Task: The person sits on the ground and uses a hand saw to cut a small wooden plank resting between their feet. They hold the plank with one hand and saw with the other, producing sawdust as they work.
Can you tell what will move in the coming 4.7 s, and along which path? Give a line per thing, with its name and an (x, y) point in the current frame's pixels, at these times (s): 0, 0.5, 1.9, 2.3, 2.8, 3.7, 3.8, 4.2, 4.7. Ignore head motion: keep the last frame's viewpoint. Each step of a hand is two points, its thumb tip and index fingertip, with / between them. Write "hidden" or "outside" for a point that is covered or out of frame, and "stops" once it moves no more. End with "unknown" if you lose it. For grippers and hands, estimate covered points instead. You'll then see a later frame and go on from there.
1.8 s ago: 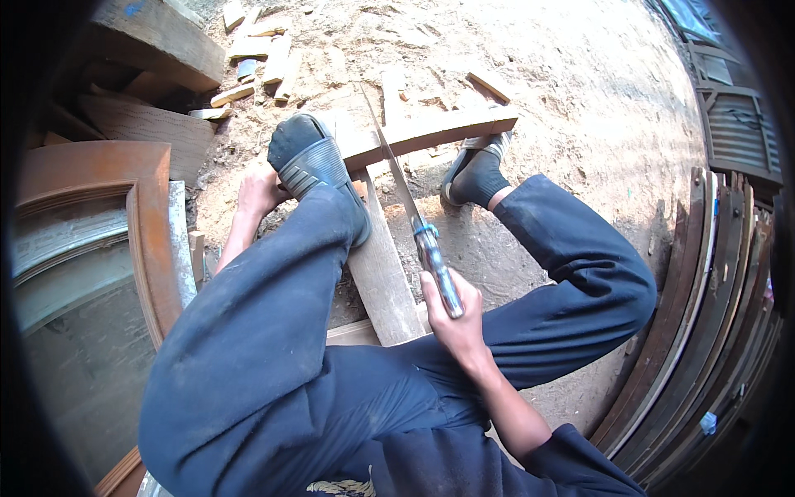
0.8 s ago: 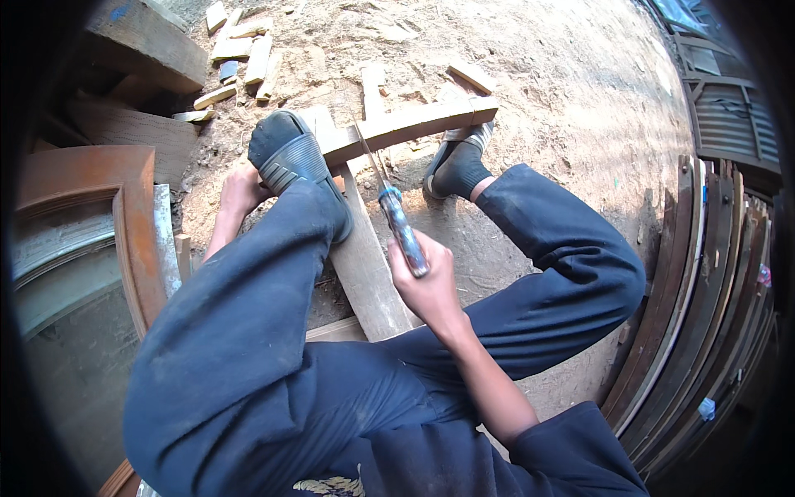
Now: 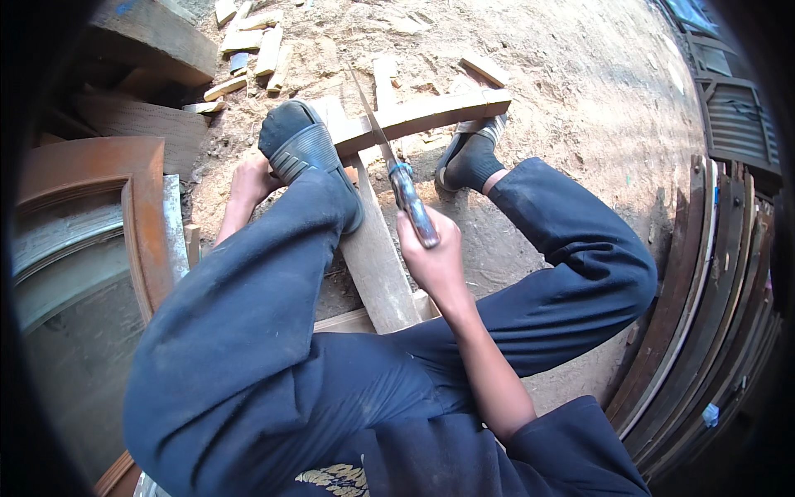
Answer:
hand saw with blue patterned handle: (399, 171) (392, 162) (402, 191) (397, 174) (413, 194) (407, 202) (395, 170) (406, 177) (389, 151)
right hand: (403, 215)/(409, 231) (396, 210)/(402, 226) (404, 231)/(410, 248) (402, 224)/(408, 240) (412, 237)/(421, 257) (406, 244)/(418, 263) (398, 222)/(409, 241) (409, 224)/(420, 242) (392, 200)/(400, 219)

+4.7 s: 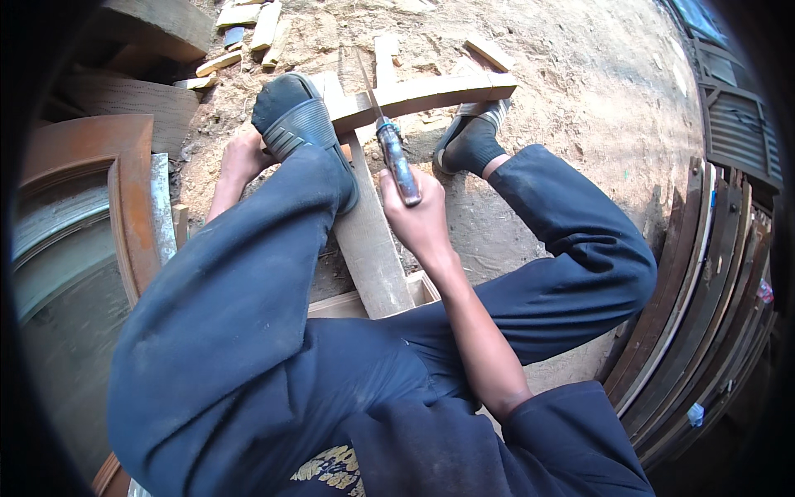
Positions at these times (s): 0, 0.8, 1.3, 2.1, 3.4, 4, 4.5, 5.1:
hand saw with blue patterned handle: (386, 129) (395, 139) (398, 129) (392, 128) (385, 126) (409, 187) (411, 166) (411, 150)
right hand: (388, 181)/(395, 201) (398, 186)/(406, 209) (394, 183)/(401, 202) (396, 181)/(401, 202) (382, 178)/(389, 198) (407, 230)/(418, 248) (414, 208)/(421, 226) (420, 206)/(425, 224)

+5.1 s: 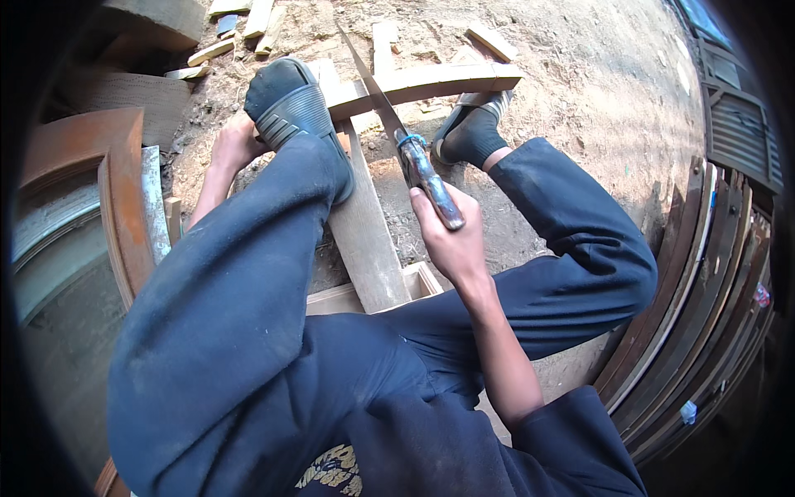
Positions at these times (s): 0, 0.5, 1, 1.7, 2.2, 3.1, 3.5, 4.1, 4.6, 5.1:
hand saw with blue patterned handle: (410, 143) (397, 134) (409, 171) (393, 141) (406, 177) (396, 143) (401, 159) (398, 140) (402, 173) (407, 177)
right hand: (419, 201)/(424, 220) (399, 191)/(406, 210) (408, 216)/(414, 235) (398, 197)/(405, 217) (405, 220)/(413, 240) (396, 193)/(402, 212) (399, 210)/(405, 230) (398, 195)/(406, 217) (400, 219)/(406, 236) (409, 226)/(414, 244)

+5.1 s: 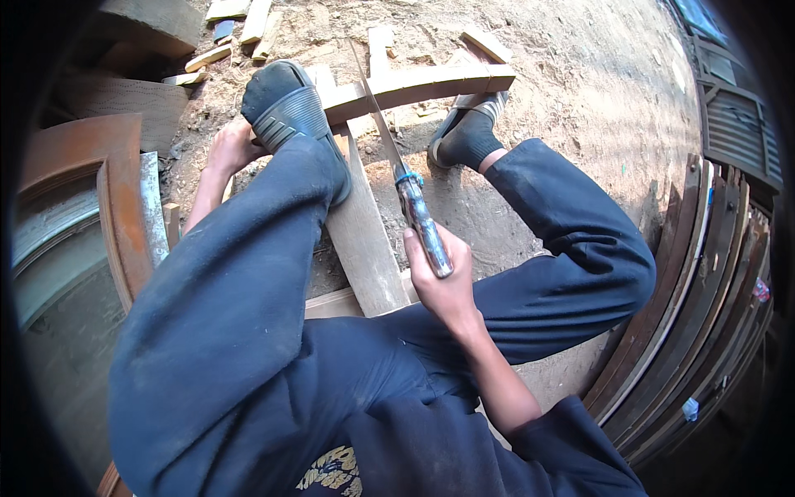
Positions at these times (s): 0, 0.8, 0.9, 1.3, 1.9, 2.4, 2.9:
hand saw with blue patterned handle: (407, 180) (414, 183) (395, 139) (405, 156) (399, 154) (409, 185) (396, 155)
right hand: (409, 228)/(415, 246) (412, 228)/(418, 249) (395, 197)/(404, 219) (400, 209)/(409, 230) (401, 206)/(409, 227) (407, 227)/(413, 245) (397, 207)/(405, 226)

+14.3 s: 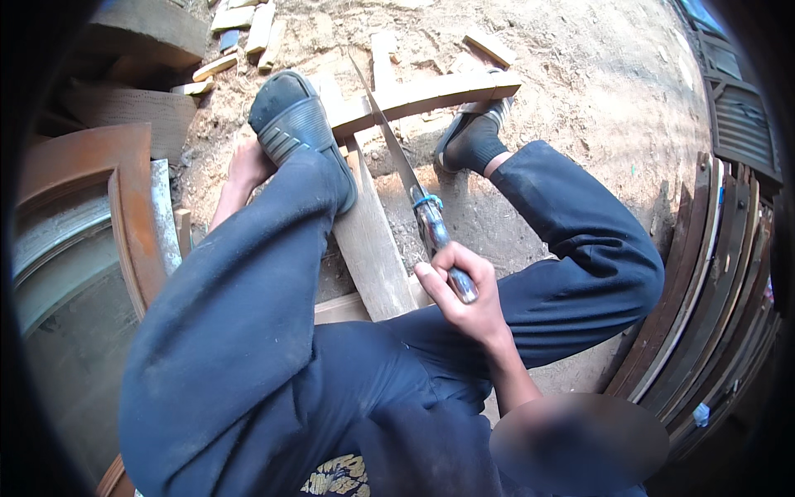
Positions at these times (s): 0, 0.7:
hand saw with blue patterned handle: (426, 204) (388, 164)
right hand: (417, 269)/(437, 282) (375, 221)/(392, 235)

